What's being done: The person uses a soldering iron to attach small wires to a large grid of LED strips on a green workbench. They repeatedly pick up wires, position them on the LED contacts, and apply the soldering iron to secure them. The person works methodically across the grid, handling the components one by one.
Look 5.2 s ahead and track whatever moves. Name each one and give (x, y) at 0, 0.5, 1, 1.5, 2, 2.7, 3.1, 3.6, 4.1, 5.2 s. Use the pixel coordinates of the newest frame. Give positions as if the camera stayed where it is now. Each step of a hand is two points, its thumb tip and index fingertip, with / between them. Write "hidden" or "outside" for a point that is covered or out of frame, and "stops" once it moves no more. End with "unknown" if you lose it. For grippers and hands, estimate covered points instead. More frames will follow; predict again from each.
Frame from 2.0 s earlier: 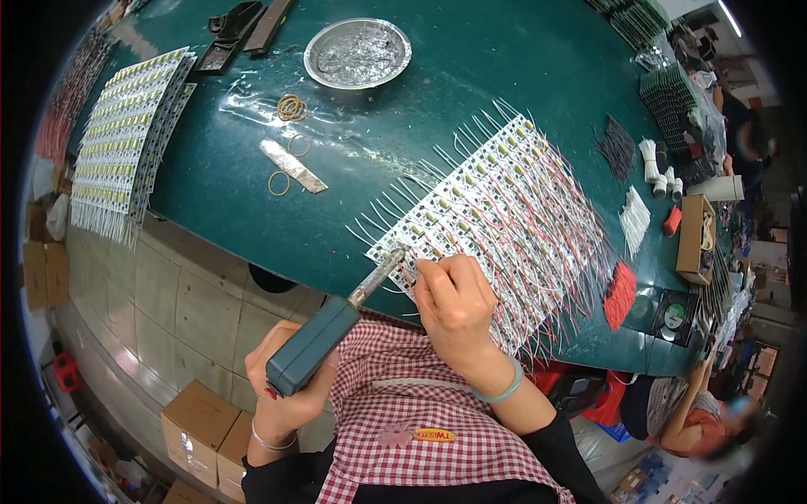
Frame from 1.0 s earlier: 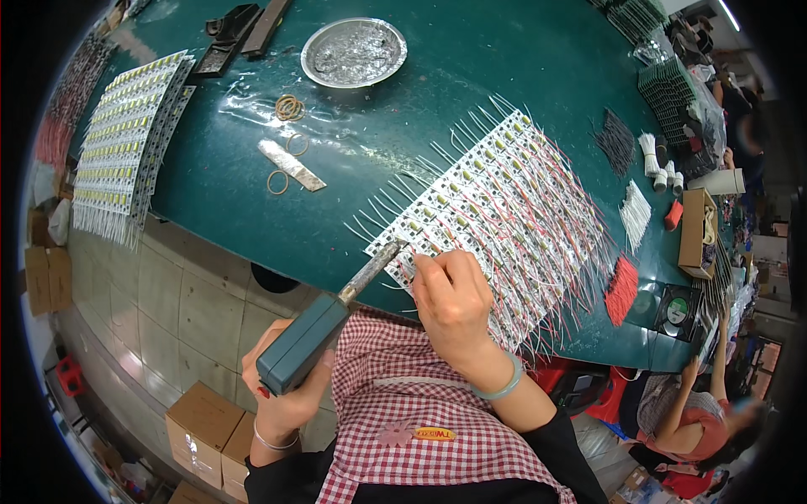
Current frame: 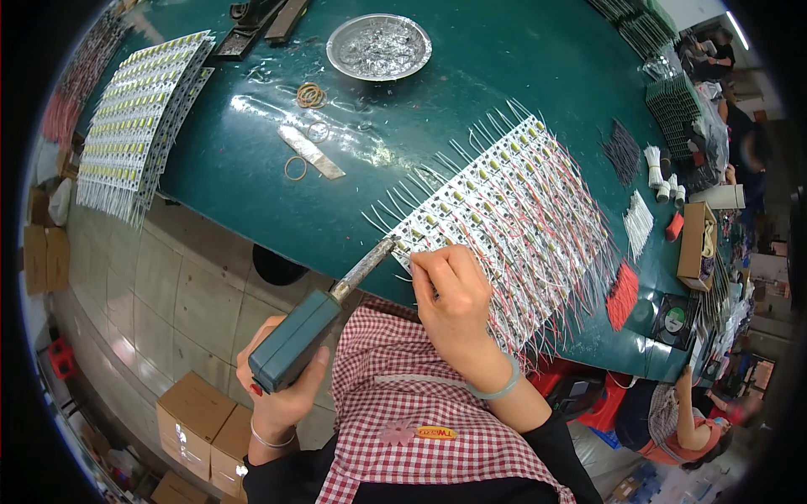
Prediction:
dark green soldering gun: (306, 331) (304, 329) (317, 334) (324, 332) (305, 333) (299, 334) (271, 299) (217, 212) (181, 135) hidden
small bunch of white wires: (409, 256) (395, 262) (413, 262) (412, 264) (410, 261) (405, 262) (401, 268) (396, 276) (518, 307) (634, 227)
left hand: (321, 354)/(306, 330) (319, 351)/(303, 327) (328, 353)/(312, 331) (334, 357)/(314, 328) (322, 354)/(306, 331) (318, 353)/(303, 334) (295, 323)/(275, 300) (244, 237)/(224, 211) (198, 170)/(168, 162) (80, 92)/(97, 73)
right hand: (418, 267)/(418, 261) (414, 273)/(412, 261) (421, 272)/(422, 262) (421, 272)/(421, 261) (419, 272)/(420, 262) (415, 273)/(417, 264) (410, 273)/(412, 268) (413, 289)/(415, 281) (520, 317)/(523, 313) (636, 228)/(636, 227)

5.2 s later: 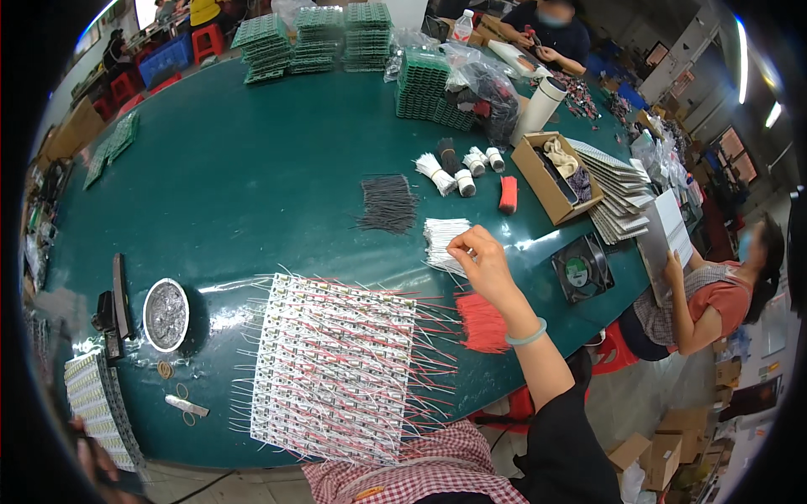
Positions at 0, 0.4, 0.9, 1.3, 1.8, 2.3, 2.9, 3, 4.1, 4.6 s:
dark green soldering gun: hidden (136, 412) (142, 401) (142, 404) (143, 403) (156, 395) (165, 390) (165, 391) (174, 365) (185, 360)
small bunch of white wires: (451, 252) (455, 273) (451, 268) (454, 275) (451, 262) hidden hidden hidden hidden hidden
right hand: (454, 250)/(453, 250) (457, 263)/(457, 263) (454, 272)/(456, 263) (462, 265)/(465, 259) (457, 268)/(461, 262) (393, 194)/(390, 188) (392, 191)/(391, 186) (393, 191)/(391, 186) (361, 246)/(357, 242) (356, 244)/(348, 240)

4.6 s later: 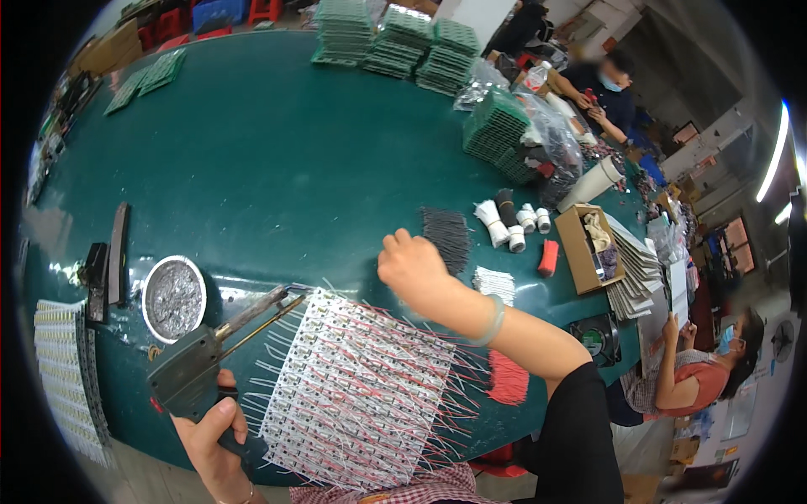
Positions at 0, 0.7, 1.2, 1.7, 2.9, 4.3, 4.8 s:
dark green soldering gun: (197, 367) (266, 364) (290, 365) (294, 365) (249, 376) (241, 385) (263, 388)
small bunch of black wires: hidden (340, 307) (341, 306) (340, 306) (343, 306) (330, 321) (339, 322)
left hand: (224, 404)/(198, 358) (290, 389)/(274, 375) (300, 384)/(291, 377) (302, 385)/(291, 380) (263, 396)/(244, 381) (264, 404)/(245, 391) (280, 406)/(263, 387)
right hand: (402, 274)/(396, 267) (363, 320)/(347, 307) (364, 323)/(348, 306) (362, 323)/(347, 306) (364, 323)/(348, 306) (355, 338)/(335, 320) (359, 329)/(346, 319)

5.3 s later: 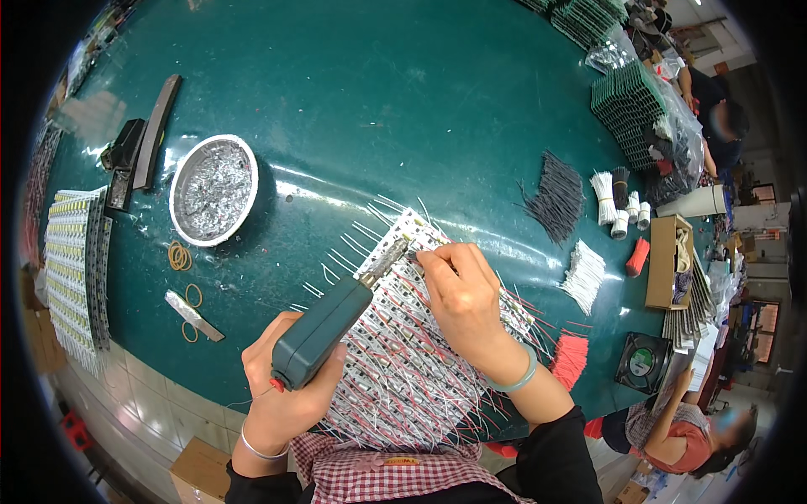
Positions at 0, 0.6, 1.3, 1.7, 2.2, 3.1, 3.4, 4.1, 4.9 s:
dark green soldering gun: (330, 324) (337, 321) (307, 326) (277, 321) (274, 325) (280, 324) (287, 329) (316, 338) (320, 336)
small bunch of black wires: (416, 253) (417, 253) (417, 255) (462, 282) (400, 263) (399, 264) (399, 266) (405, 267) (408, 267)
left hand: (338, 348)/(327, 331) (343, 343)/(330, 335) (324, 350)/(309, 326) (301, 349)/(283, 330) (297, 351)/(280, 332) (300, 350)/(282, 330) (307, 355)/(289, 332) (325, 362)/(313, 345) (331, 361)/(314, 340)
right hand: (431, 268)/(425, 255) (435, 274)/(427, 254) (436, 273)/(427, 256) (483, 302)/(474, 282) (423, 283)/(409, 263) (422, 284)/(408, 264) (426, 289)/(406, 267) (422, 285)/(414, 269) (424, 280)/(416, 268)

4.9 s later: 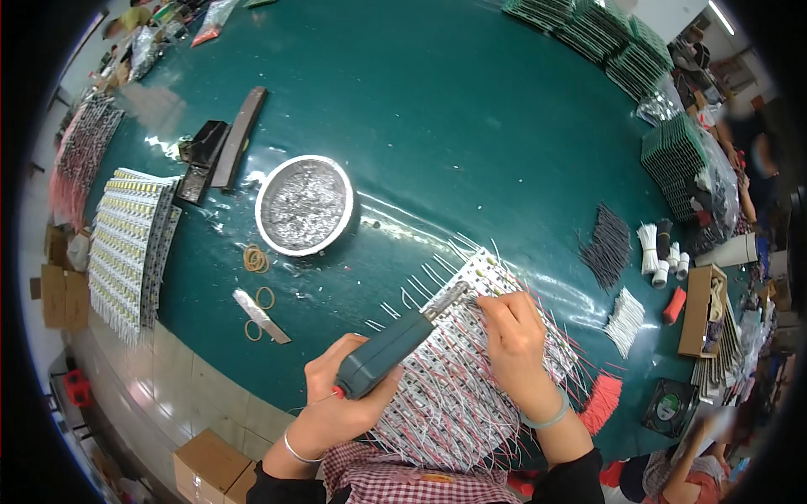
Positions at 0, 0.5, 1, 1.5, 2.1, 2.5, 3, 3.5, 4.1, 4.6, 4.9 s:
dark green soldering gun: (391, 350) (386, 349) (389, 350) (391, 351) (392, 350) (382, 351) (362, 349) (349, 354) (356, 355) (370, 364) (374, 364)
small bunch of black wires: (475, 299) (473, 299) (471, 300) (471, 299) (470, 298) (471, 299) (495, 318) (458, 308) (458, 317) (463, 311) (462, 310)
left hand: (398, 374)/(385, 353) (395, 372)/(385, 354) (395, 371)/(385, 356) (396, 371)/(387, 358) (397, 370)/(387, 361) (390, 375)/(383, 358) (375, 374)/(362, 350) (366, 379)/(350, 354) (369, 380)/(356, 353) (378, 385)/(367, 368) (380, 385)/(369, 368)
right hand: (487, 311)/(483, 300) (489, 320)/(482, 301) (486, 318)/(481, 301) (487, 318)/(482, 300) (486, 320)/(481, 300) (486, 319)/(481, 301) (514, 344)/(507, 325) (480, 332)/(466, 309) (476, 330)/(468, 317) (477, 323)/(471, 312) (477, 322)/(472, 311)

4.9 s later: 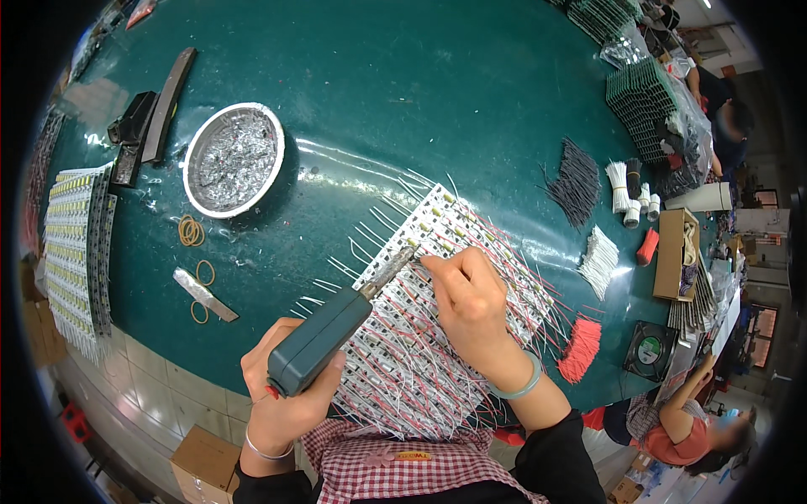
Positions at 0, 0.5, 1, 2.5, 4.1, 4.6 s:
dark green soldering gun: (328, 333) (335, 331) (311, 336) (307, 346) (291, 354) (285, 358)
small bunch of black wires: (420, 258) (419, 259) (419, 260) (408, 275) (430, 289) (395, 279)
left hand: (338, 356)/(323, 338) (341, 353)/(326, 340) (329, 361)/(311, 334) (321, 369)/(305, 348) (309, 375)/(292, 353) (303, 378)/(283, 352)
right hand: (438, 271)/(431, 258) (438, 273)/(429, 260) (438, 272)/(428, 259) (422, 288)/(418, 278) (449, 303)/(442, 293) (414, 300)/(404, 286)

